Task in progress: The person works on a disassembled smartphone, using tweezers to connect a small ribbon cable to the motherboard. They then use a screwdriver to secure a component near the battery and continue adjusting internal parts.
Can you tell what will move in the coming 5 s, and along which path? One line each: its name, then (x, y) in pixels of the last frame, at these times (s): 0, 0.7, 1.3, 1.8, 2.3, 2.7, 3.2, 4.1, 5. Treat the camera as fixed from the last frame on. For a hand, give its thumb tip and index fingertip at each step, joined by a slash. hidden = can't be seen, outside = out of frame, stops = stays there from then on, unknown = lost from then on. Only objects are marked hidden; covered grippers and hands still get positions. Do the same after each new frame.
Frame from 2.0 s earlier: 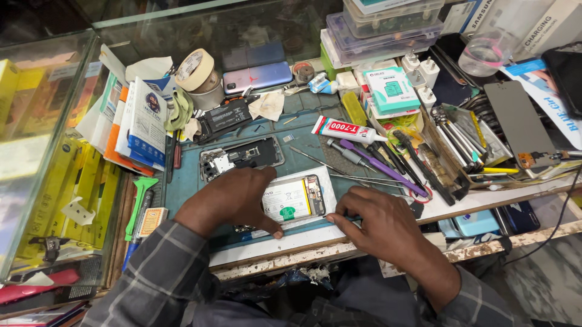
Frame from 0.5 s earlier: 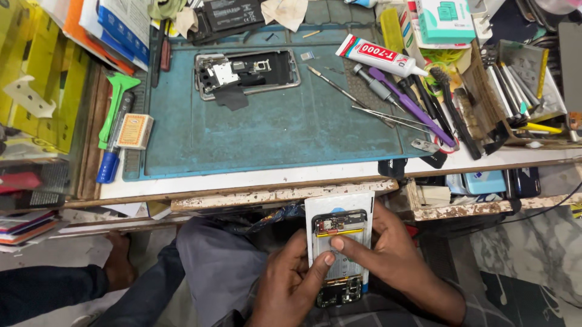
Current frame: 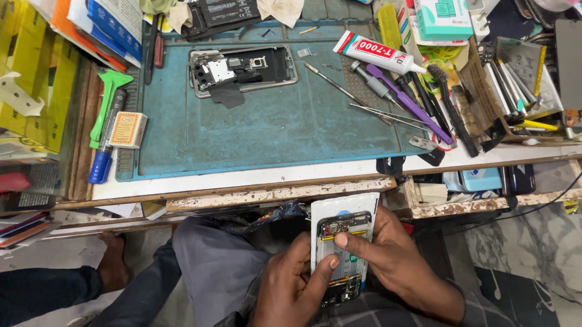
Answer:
opened smartphone with exposed battery: (343, 259) (349, 260) (358, 263) (358, 263) (354, 263) (352, 259) (352, 262) stops
flat white packet with blue trim: (345, 205) (351, 206) (361, 210) (359, 206) (353, 205) (352, 201) (347, 199) (344, 199) (345, 203)
left hand: (332, 259)/(331, 240) (341, 258)/(336, 241) (349, 263)/(342, 244) (350, 261)/(344, 241) (335, 242)/(336, 240) (335, 234)/(340, 230) (335, 232)/(342, 224) (329, 230)/(342, 221) (324, 230)/(342, 227)
right hand: (341, 239)/(337, 215) (345, 237)/(341, 215) (349, 245)/(344, 227) (350, 240)/(345, 221) (348, 242)/(343, 218) (348, 237)/(345, 209) (352, 230)/(351, 205) (345, 233)/(344, 223) (345, 238)/(345, 227)

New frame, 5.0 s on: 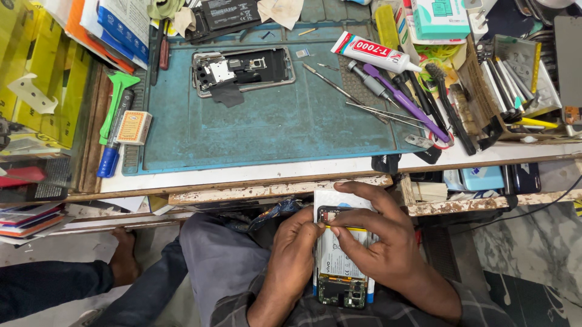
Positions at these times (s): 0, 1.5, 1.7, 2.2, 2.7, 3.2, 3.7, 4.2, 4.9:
flat white packet with blue trim: (338, 198) (342, 199) (341, 199) (339, 198) (337, 199) (344, 199) (345, 196) (349, 198) (355, 200)
left hand: (318, 224)/(337, 222) (319, 223)/(336, 219) (322, 220)/(336, 222) (324, 217)/(333, 214) (325, 217)/(331, 212) (323, 214)/(328, 212) (325, 216)/(329, 211) (332, 221)/(330, 210) (335, 221)/(336, 212)
right hand: (336, 231)/(336, 220) (335, 239)/(335, 230) (332, 241)/(332, 230) (336, 243)/(332, 230) (336, 245)/(341, 234) (336, 241)/(353, 218) (348, 226)/(354, 205) (349, 223)/(363, 191) (351, 224)/(360, 180)

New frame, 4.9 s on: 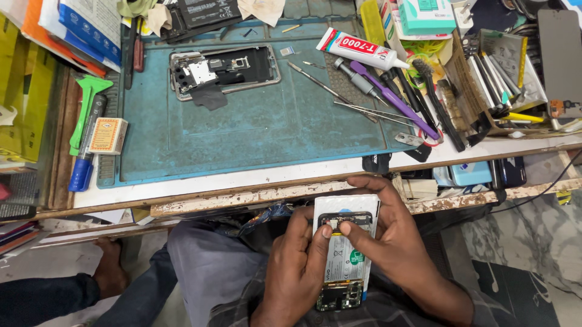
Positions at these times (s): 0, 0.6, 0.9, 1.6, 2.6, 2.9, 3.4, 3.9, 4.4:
flat white packet with blue trim: (346, 203) (349, 204) (352, 205) (344, 196) (342, 196) (344, 197) (333, 200) (339, 199) (339, 198)
right hand: (343, 228)/(351, 182) (342, 228)/(355, 178) (343, 228)/(359, 177) (350, 219)/(352, 181) (340, 229)/(350, 181) (341, 227)/(354, 179) (341, 224)/(340, 207) (340, 233)/(342, 217) (336, 231)/(339, 220)

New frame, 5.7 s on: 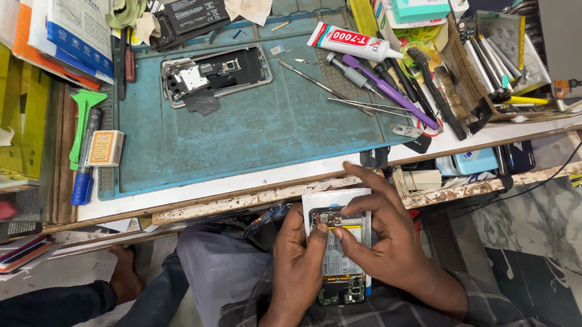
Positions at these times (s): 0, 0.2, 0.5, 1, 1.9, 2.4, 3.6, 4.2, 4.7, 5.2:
right hand: (337, 233)/(343, 207) (340, 230)/(348, 184) (339, 229)/(338, 216) (342, 230)/(335, 220) (339, 227)/(349, 198) (340, 221)/(341, 186) (343, 221)/(349, 189) (336, 236)/(336, 222) (337, 239)/(336, 227) (335, 234)/(337, 220)

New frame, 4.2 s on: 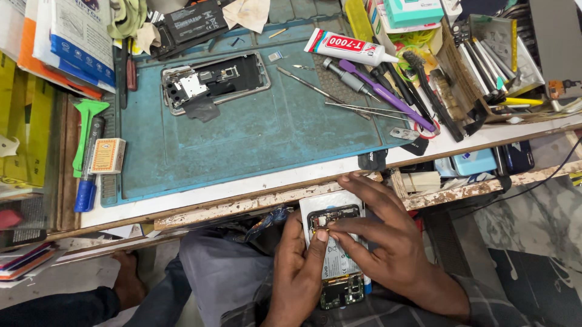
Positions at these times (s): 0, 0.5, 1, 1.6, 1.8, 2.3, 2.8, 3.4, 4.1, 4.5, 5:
opened smartphone with exposed battery: (338, 256) (339, 256) (338, 255) (342, 261) (348, 264) (354, 267) (353, 266) (353, 264) (343, 262) stops
flat white packet with blue trim: (330, 200) (327, 200) (326, 198) (339, 208) (348, 216) (355, 221) (355, 221) (355, 219) (343, 213) (336, 214) (336, 213)
left hand: (323, 231)/(325, 212) (322, 229)/(325, 211) (319, 224)/(322, 209) (329, 236)/(330, 221) (336, 244)/(337, 231) (343, 250)/(341, 241) (341, 250)/(342, 241) (342, 249)/(341, 237) (333, 238)/(334, 223) (328, 238)/(333, 218) (328, 237)/(330, 218)
right hand: (335, 238)/(335, 224) (336, 241)/(335, 229) (334, 236)/(336, 222) (340, 244)/(339, 193) (344, 250)/(336, 227) (346, 251)/(340, 233) (346, 254)/(342, 233) (345, 251)/(342, 234) (339, 245)/(325, 224) (338, 249)/(321, 221) (337, 247)/(320, 219)

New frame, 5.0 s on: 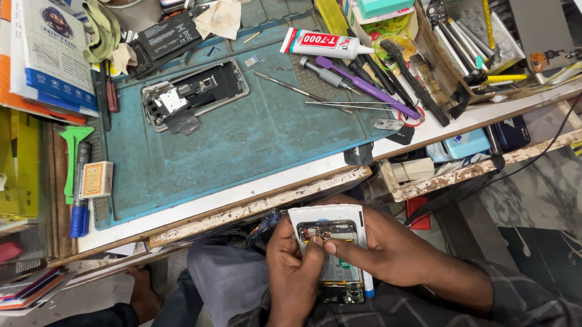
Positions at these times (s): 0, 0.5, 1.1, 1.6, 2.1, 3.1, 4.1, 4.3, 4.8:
left hand: (320, 237)/(320, 218) (321, 238)/(320, 219) (306, 237)/(316, 211) (310, 232)/(321, 215) (313, 233)/(326, 218) (311, 241)/(321, 228) (298, 241)/(293, 232) stops
right hand: (327, 247)/(308, 220) (325, 248)/(309, 223) (332, 239)/(322, 213) (333, 241)/(321, 219) (334, 245)/(322, 221) (332, 249)/(319, 230) (331, 242)/(323, 219) stops

